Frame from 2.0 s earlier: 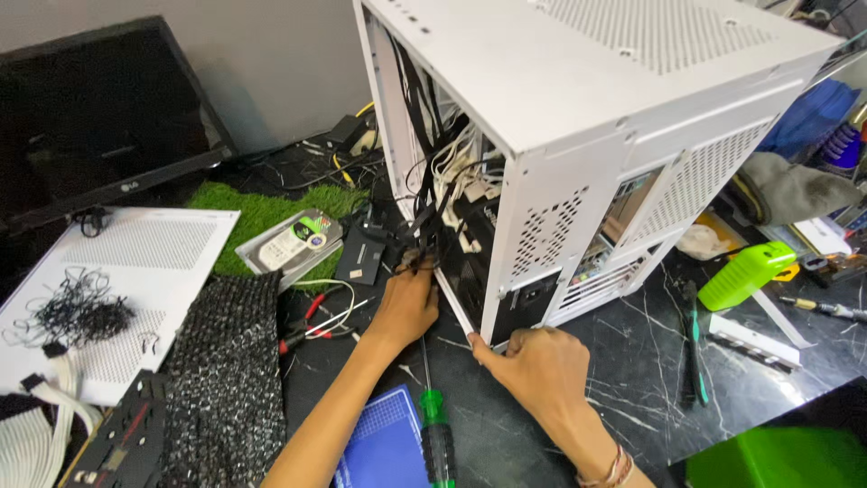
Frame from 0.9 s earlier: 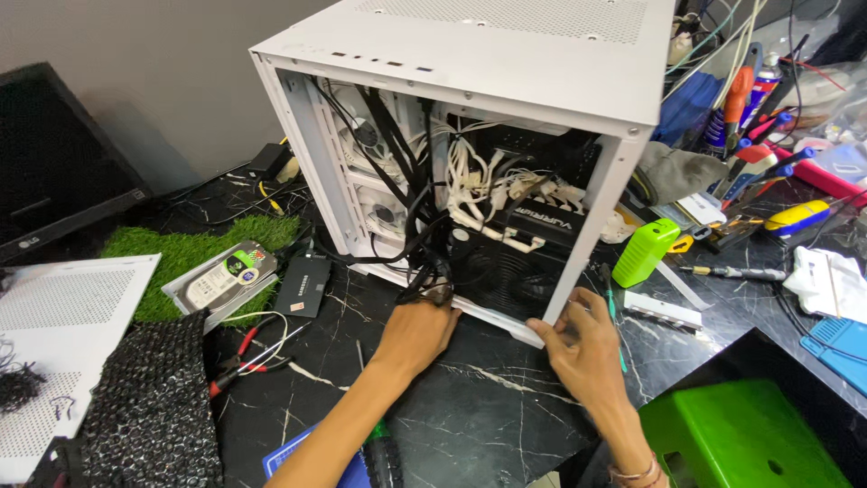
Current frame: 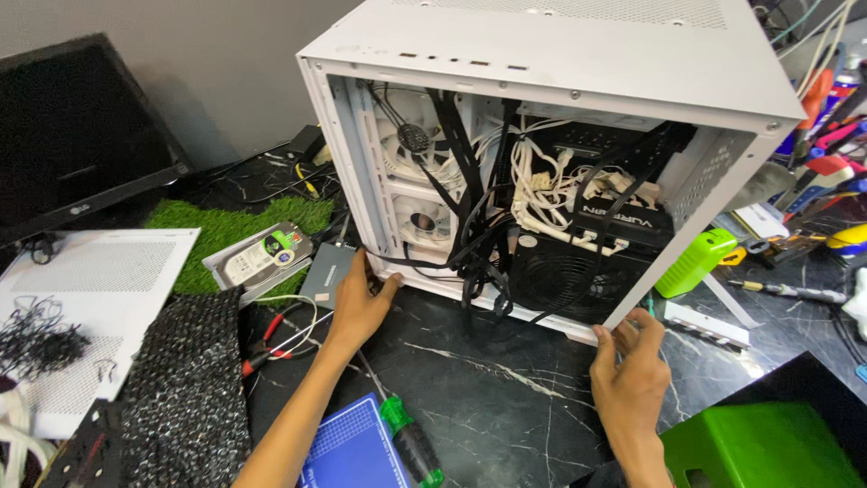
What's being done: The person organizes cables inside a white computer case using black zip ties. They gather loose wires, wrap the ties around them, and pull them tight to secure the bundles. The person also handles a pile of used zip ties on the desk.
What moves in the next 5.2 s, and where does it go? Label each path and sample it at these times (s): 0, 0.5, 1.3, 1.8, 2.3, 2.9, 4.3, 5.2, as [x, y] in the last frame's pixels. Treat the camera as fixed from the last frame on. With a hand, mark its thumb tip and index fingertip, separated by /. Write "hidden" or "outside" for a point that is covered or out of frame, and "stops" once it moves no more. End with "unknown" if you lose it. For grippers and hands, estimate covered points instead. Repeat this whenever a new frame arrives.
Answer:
white computer case: [535, 169] [540, 157] [547, 145] stops
black power cable bundle: [485, 282] [485, 282] [485, 282] [521, 280] [564, 315] [557, 317] [713, 284] [663, 212]
left hand: [397, 276]/[378, 252] [397, 293]/[378, 296] [468, 300]/[461, 293] [459, 281]/[456, 282] [525, 353]/[529, 318] [506, 326]/[494, 304] [732, 190]/[691, 140] [657, 165]/[651, 135]
right hand: [600, 331]/[630, 316] [623, 312]/[646, 294] [589, 306]/[583, 312] [499, 317]/[491, 320] [549, 343]/[580, 317] [556, 348]/[563, 346] [653, 293]/[621, 322] [711, 207]/[716, 171]

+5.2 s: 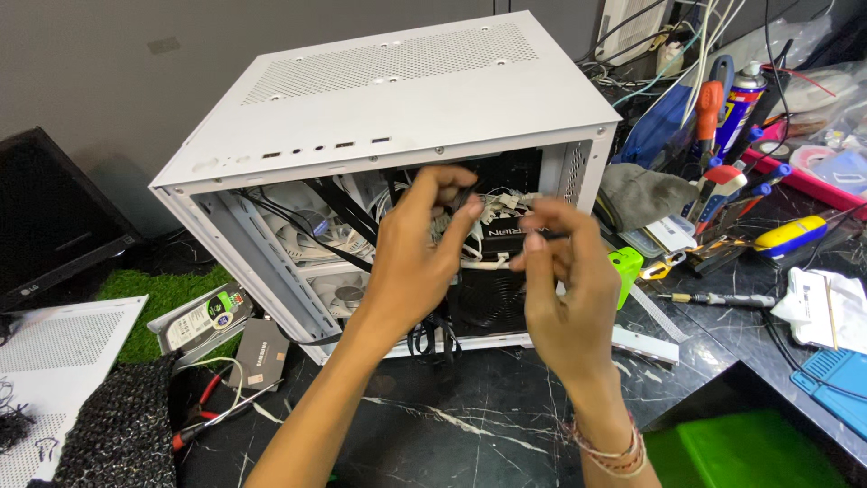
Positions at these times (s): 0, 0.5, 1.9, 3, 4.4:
black power cable bundle: [467, 258] [441, 277] [458, 250] [350, 401] hidden
left hand: [480, 209]/[473, 181] [418, 215]/[434, 182] [443, 226]/[448, 216] outside outside
right hand: [539, 242]/[537, 208] [485, 219]/[487, 170] [457, 231]/[466, 246] outside outside

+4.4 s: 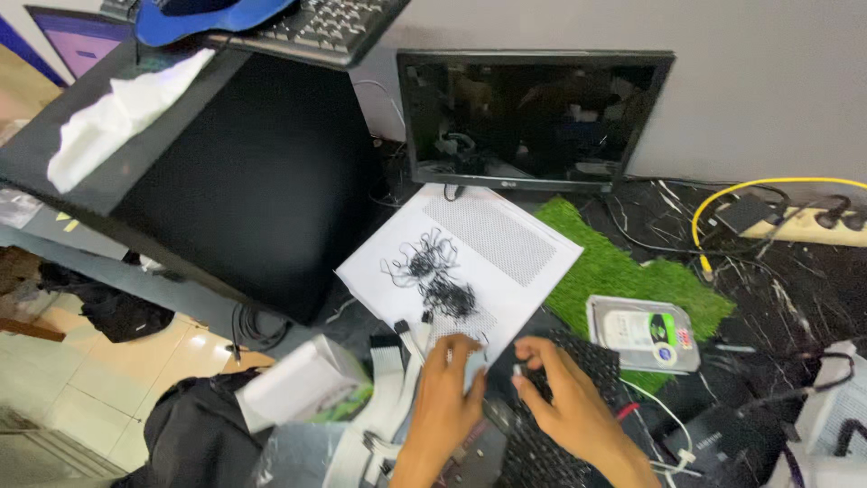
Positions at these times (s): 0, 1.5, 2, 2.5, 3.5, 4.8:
tangled pile of black ties: [436, 281] [473, 269] [482, 274] [470, 263] [464, 235] [472, 241]
left hand: [481, 370]/[480, 348] [445, 254]/[452, 246] [481, 270]/[485, 264] [471, 276]/[462, 279] [492, 269]/[500, 240] [493, 262]/[485, 264]
right hand: [519, 380]/[519, 350] [516, 297]/[516, 293] [554, 286]/[554, 278] [538, 278]/[550, 262] [500, 277]/[504, 261] [527, 276]/[529, 267]

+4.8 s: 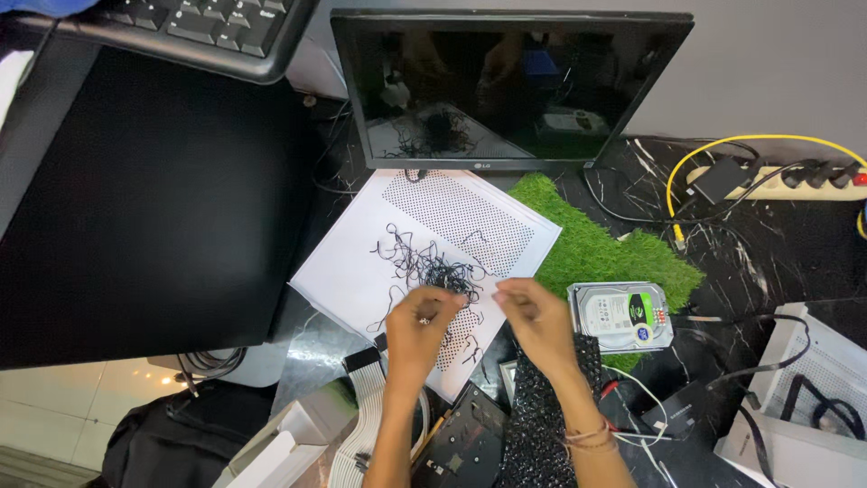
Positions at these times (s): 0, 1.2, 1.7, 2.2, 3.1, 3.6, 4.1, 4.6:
tangled pile of black ties: [436, 274] [428, 283] [439, 278] [438, 281] [429, 267] [411, 262] stops
single black tie: hidden hidden hidden hidden hidden [489, 277] [469, 285] [454, 278]
left hand: [463, 299]/[454, 298] [413, 278]/[414, 276] [436, 282]/[444, 272] [413, 282]/[419, 274] [434, 302]/[432, 289] [428, 291]/[421, 291] [460, 285]/[459, 280] [438, 274]/[445, 268]
right hand: [498, 298]/[498, 285] [524, 273]/[520, 274] [467, 293]/[470, 259] [465, 292]/[461, 285] [458, 309]/[460, 292] [501, 276]/[498, 272] [481, 293]/[483, 277] [475, 293]/[469, 281]

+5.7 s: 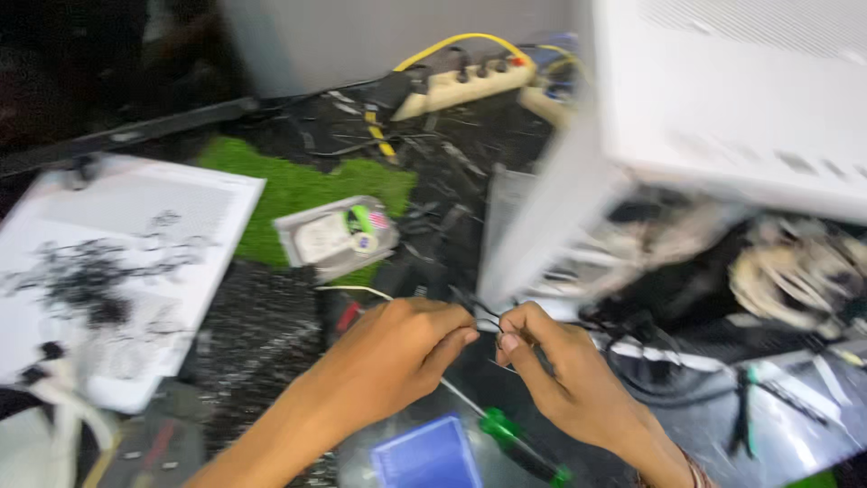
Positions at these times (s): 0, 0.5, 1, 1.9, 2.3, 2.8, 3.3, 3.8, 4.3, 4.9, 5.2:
black power cable bundle: [650, 352] [650, 352] [650, 352] [650, 352] [751, 281] [706, 255] [746, 239] [754, 237] [759, 246] [774, 250] [787, 262]
single black tie: [488, 319] [644, 395] [738, 422] [833, 291] outside outside [805, 136] [792, 160] [796, 160] [826, 184] [821, 216]
left hand: [470, 335]/[453, 355] [624, 400]/[589, 397] [717, 408]/[649, 404] [829, 273]/[824, 262] [782, 211]/[798, 184] [726, 154]/[746, 125] [737, 140]/[735, 157] [775, 149]/[778, 133] [774, 154]/[774, 149] [822, 196]/[804, 199] [821, 226]/[822, 190]
right hand: [506, 341]/[502, 347] [677, 427]/[666, 444] [767, 426]/[755, 460] [847, 325]/[829, 310] [862, 302]/[856, 293] [858, 191]/[861, 185] [822, 131]/[810, 156] [795, 178]/[797, 174] [799, 178]/[788, 190] [826, 174]/[816, 190] [824, 221]/[815, 220]

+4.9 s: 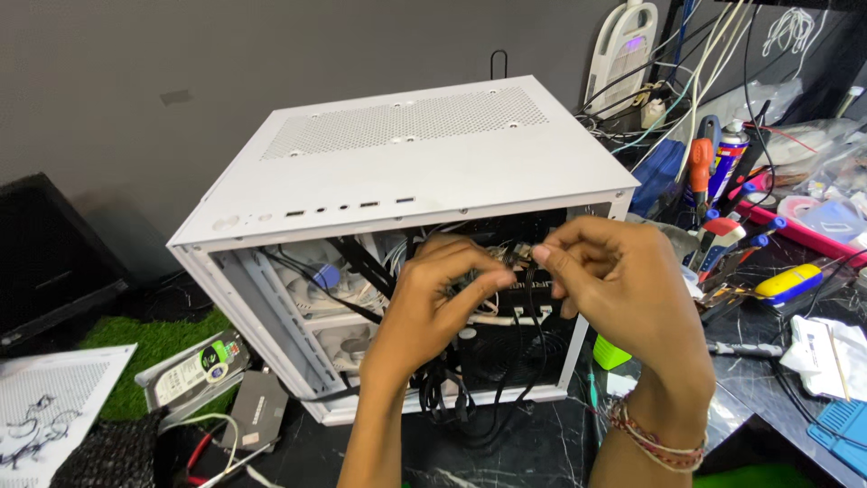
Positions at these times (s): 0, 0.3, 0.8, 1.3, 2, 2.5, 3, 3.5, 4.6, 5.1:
black power cable bundle: [515, 339] [521, 334] [483, 293] [446, 342] [441, 318] [436, 309] [439, 315] [445, 343] [452, 360] [458, 365]
single black tie: [528, 264] [532, 298] hidden hidden hidden hidden hidden hidden hidden hidden
left hand: [509, 281]/[512, 284] [519, 312]/[502, 277] [490, 275]/[493, 234] [436, 222]/[465, 226] [430, 143]/[450, 151] [425, 134]/[440, 155] [427, 151]/[449, 169] [451, 212]/[468, 225] [483, 208]/[482, 207] [496, 192]/[492, 183]
right hand: [534, 253]/[536, 268] [550, 298]/[546, 298] [541, 225]/[542, 225] [551, 197]/[539, 208] [532, 140]/[514, 144] [517, 129]/[511, 149] [503, 157]/[507, 173] [543, 195]/[533, 233] [546, 204]/[540, 222] [537, 207]/[531, 214]

